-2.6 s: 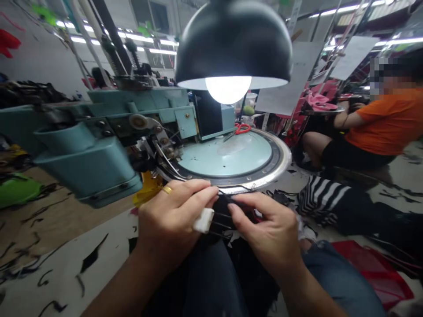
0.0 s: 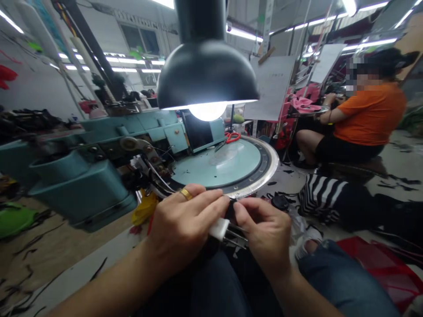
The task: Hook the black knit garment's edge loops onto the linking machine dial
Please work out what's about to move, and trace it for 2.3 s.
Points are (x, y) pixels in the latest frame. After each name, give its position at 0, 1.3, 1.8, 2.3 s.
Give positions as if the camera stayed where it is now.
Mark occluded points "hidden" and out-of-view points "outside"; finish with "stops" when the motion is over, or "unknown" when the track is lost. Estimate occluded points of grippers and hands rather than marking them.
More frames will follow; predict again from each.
black knit garment: (229, 216) (197, 234) stops

